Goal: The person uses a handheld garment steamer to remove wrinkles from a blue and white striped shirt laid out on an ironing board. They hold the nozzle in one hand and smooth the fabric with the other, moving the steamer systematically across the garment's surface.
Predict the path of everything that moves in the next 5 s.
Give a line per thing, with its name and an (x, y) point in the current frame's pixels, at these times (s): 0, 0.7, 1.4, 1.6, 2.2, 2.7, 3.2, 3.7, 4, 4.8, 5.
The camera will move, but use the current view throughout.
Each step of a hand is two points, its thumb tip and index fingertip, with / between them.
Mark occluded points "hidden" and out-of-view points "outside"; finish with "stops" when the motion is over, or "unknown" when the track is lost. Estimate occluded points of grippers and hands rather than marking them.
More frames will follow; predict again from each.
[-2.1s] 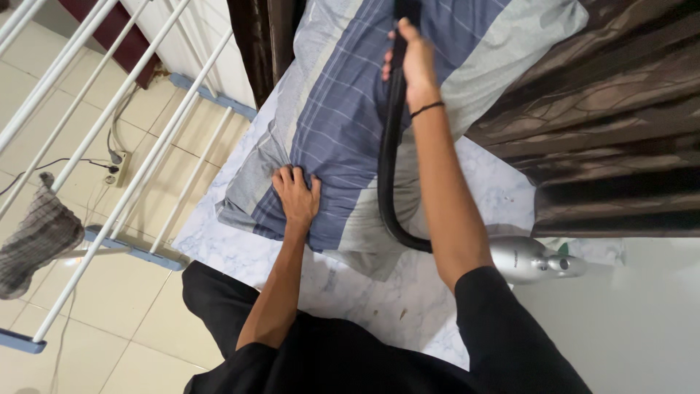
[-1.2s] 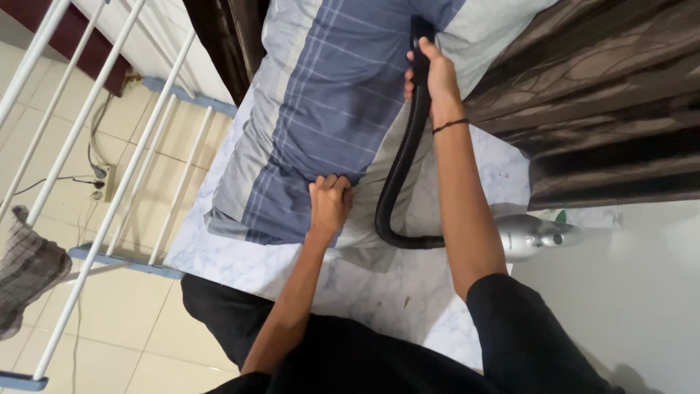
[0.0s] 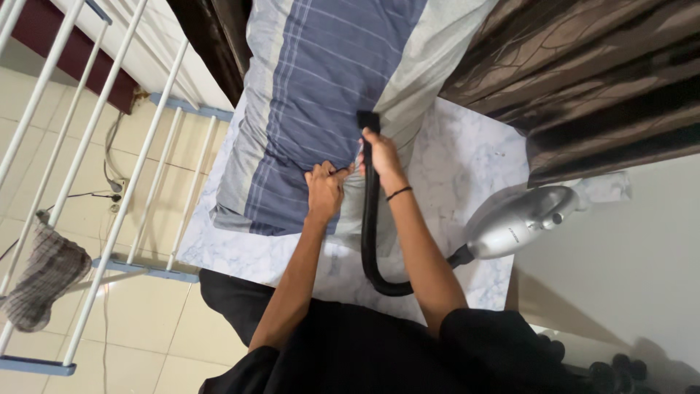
silver handheld vacuum with black hose and nozzle: (512, 224) (513, 228) (509, 226) (506, 227) (511, 220) (514, 219) (515, 232) (525, 215) (530, 217) (490, 221) (493, 213)
right hand: (368, 127)/(363, 141) (348, 148)/(347, 161) (355, 143)/(352, 157) (372, 112)/(368, 129) (388, 73)/(382, 91) (413, 56)/(405, 75) (368, 133)/(366, 148) (407, 31)/(401, 52) (431, 6)/(421, 27) (369, 65)/(366, 83) (391, 33)/(384, 47)

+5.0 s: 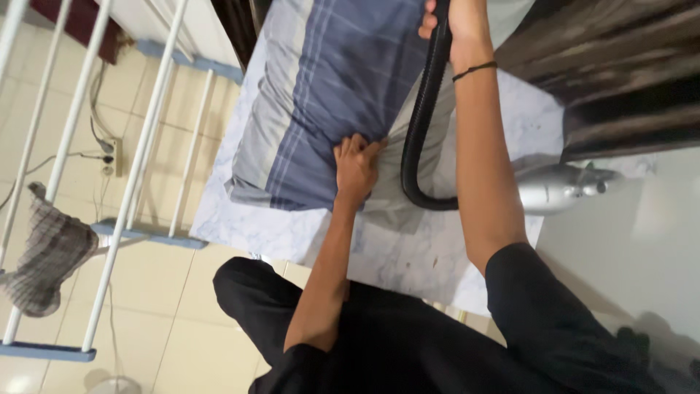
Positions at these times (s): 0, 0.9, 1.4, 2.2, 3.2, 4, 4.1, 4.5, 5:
silver handheld vacuum with black hose and nozzle: (547, 189) (514, 196) (503, 184) (525, 190) (546, 196) (551, 162) (549, 161) (546, 150) (558, 151)
left hand: (374, 154)/(386, 142) (320, 137)/(313, 141) (317, 142)/(305, 149) (316, 142)/(305, 150) (354, 162)/(364, 151) (344, 121)/(294, 81) (347, 124)/(296, 83) (345, 142)/(300, 89) (382, 142)/(381, 109)
right hand: outside (377, 47)/(373, 68) outside/(403, 5) (414, 13)/(408, 37) (394, 72)/(390, 88) outside outside outside outside

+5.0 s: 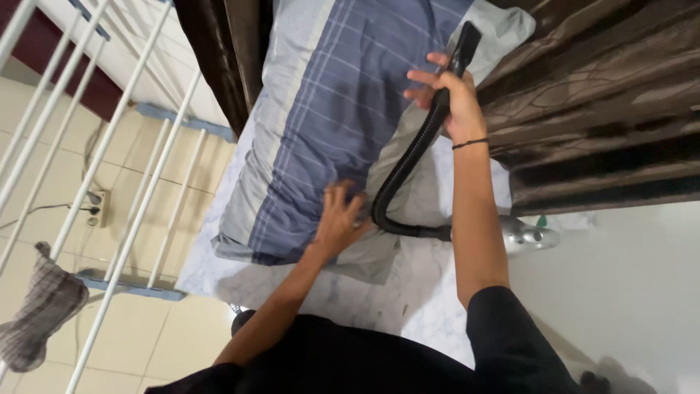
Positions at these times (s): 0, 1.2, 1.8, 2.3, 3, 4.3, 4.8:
silver handheld vacuum with black hose and nozzle: (520, 234) (566, 228) (559, 245) (492, 278) (496, 290) (493, 253) (485, 252)
left hand: (366, 218)/(364, 192) (357, 215)/(304, 199) (363, 226)/(316, 195) (364, 246)/(371, 237) (306, 201)/(308, 187) unknown
right hand: (440, 84)/(431, 57) (402, 73)/(393, 31) (439, 76)/(451, 37) (518, 169)/(502, 160) (346, 189)/(344, 195) (350, 223)/(345, 231) (370, 161)/(360, 178)

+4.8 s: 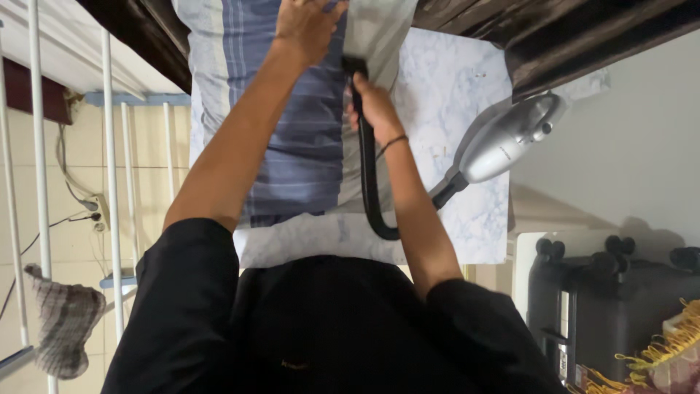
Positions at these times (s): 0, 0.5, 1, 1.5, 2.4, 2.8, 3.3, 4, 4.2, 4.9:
silver handheld vacuum with black hose and nozzle: (503, 142) (508, 147) (494, 147) (502, 145) (493, 149) (505, 167) (527, 163) (540, 164) (545, 161) (547, 157)
left hand: (333, 28)/(346, 2) (338, 25)/(348, 3) (317, 17)/outside (309, 0)/outside (273, 58)/(260, 12) (341, 167)/(340, 144) (357, 193)/(361, 176) (354, 191)/(352, 173) (352, 189)/(352, 160) (353, 187)/(355, 162)
right hand: (357, 75)/(350, 98) (358, 143)/(354, 152) (331, 77)/(349, 50) (323, 137)/(325, 114) (305, 154)/(303, 133) (362, 122)/(367, 100) (373, 182)/(373, 162) (387, 153)/(385, 160) (362, 152)/(364, 158) (361, 114)/(358, 125)

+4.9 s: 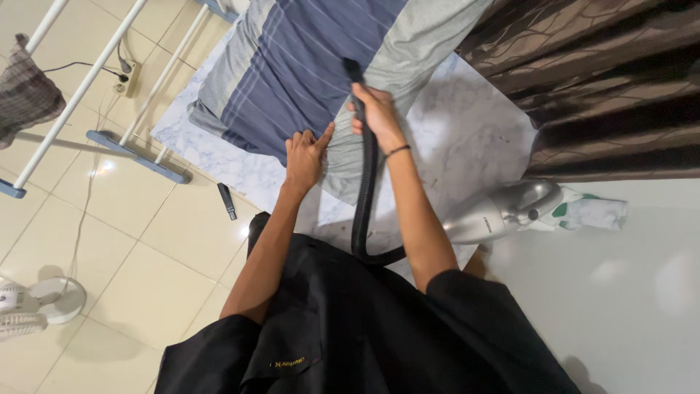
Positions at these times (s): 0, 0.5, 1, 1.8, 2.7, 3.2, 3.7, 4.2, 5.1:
silver handheld vacuum with black hose and nozzle: (494, 214) (497, 221) (483, 219) (477, 204) (473, 210) (478, 211) (484, 214) (491, 210) (492, 211)
left hand: (320, 148)/(333, 125) (318, 155)/(333, 129) (321, 158)/(333, 132) (314, 85)/(308, 54) (312, 90)/(304, 61) stops
right hand: (359, 83)/(353, 93) (414, 64)/(407, 71) (379, 88)/(408, 69) (395, 70)/(387, 78) (333, 59)/(327, 71) (354, 73)/(349, 88) (387, 80)/(378, 94) (394, 76)/(384, 87) (391, 75)/(382, 90)

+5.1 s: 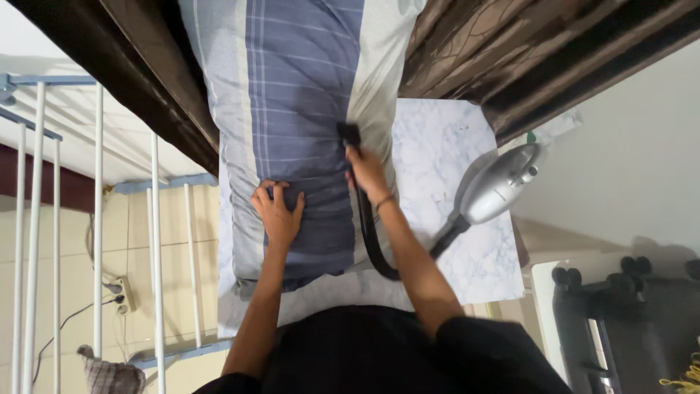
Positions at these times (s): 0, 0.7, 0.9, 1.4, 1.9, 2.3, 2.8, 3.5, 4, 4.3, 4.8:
left hand: (300, 194)/(285, 184) (296, 197)/(285, 183) (296, 196)/(285, 180) (309, 208)/(287, 184) (308, 207)/(286, 184) (308, 208)/(286, 185) (307, 208)/(286, 186) stops
right hand: (349, 146)/(349, 159) (333, 210)/(344, 186) (331, 203)/(342, 181) (312, 104)/(310, 79) (328, 176)/(324, 155) (326, 114)/(325, 91) (348, 184)/(348, 161) (376, 152)/(376, 132) (351, 114)/(347, 84) (360, 110)/(356, 84) (373, 168)/(373, 144)

